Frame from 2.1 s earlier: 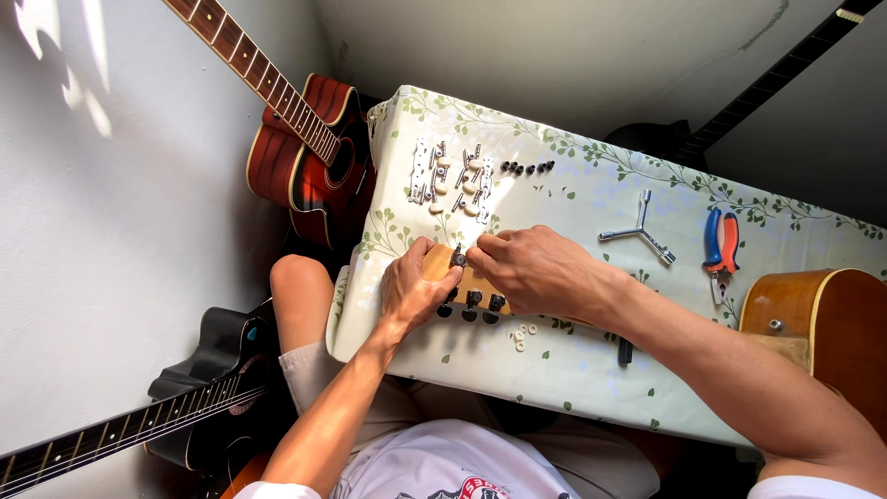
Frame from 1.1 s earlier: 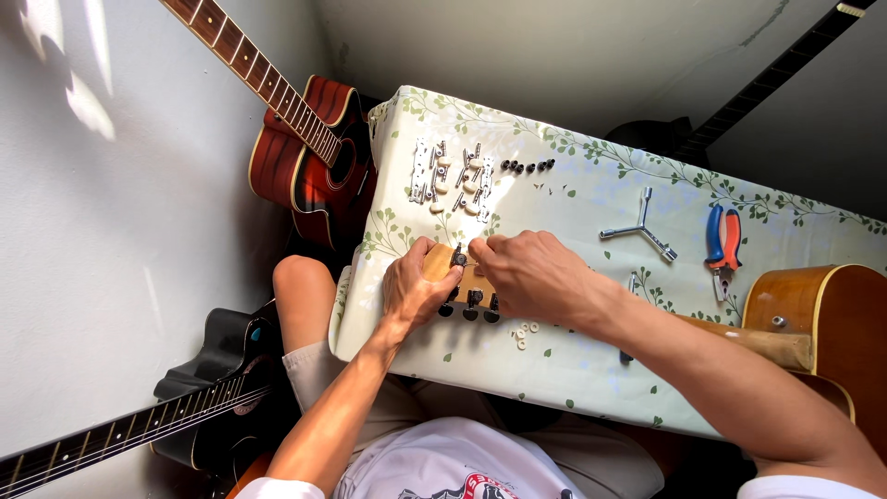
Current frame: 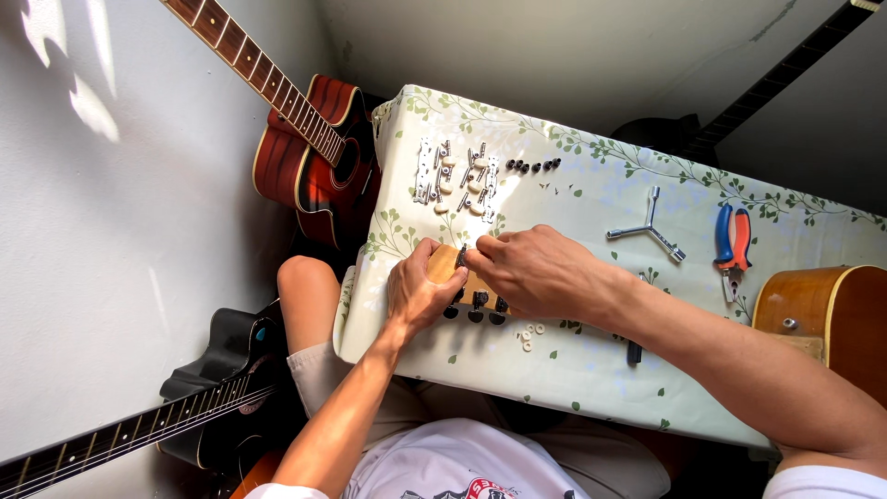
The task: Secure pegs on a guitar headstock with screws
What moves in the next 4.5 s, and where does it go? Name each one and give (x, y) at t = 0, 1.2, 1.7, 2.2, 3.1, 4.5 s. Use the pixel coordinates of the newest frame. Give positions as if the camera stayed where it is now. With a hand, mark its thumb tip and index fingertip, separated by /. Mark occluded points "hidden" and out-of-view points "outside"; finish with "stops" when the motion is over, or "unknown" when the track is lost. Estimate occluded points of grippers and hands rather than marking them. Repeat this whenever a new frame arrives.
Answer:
left hand: (465, 273)/(446, 263) (464, 270)/(447, 259) (465, 274)/(445, 264) (466, 271)/(446, 262) (462, 259)/(461, 233) (481, 274)/(474, 249)
right hand: (514, 286)/(493, 270) (505, 267)/(499, 266) (487, 273)/(491, 273) (494, 271)/(489, 265) (586, 368)/(591, 360) (596, 376)/(592, 366)

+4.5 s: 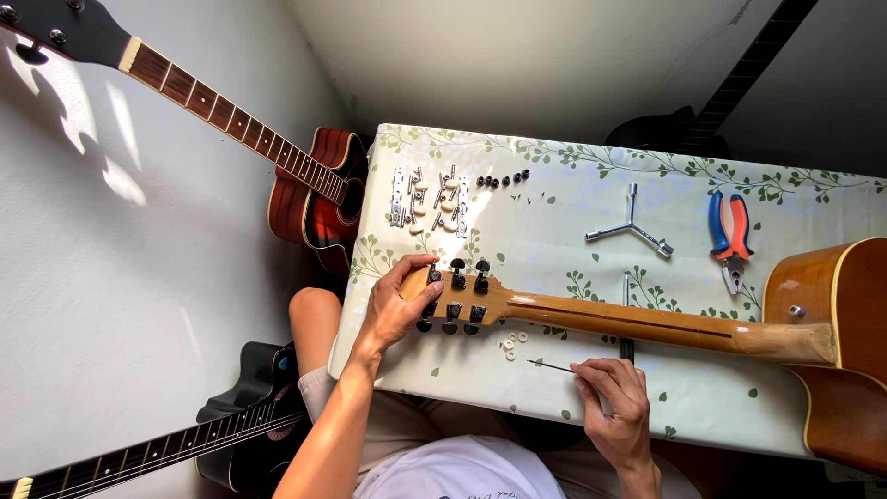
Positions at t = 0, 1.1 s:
left hand: (440, 285)/(437, 262) (428, 316)/(409, 277)

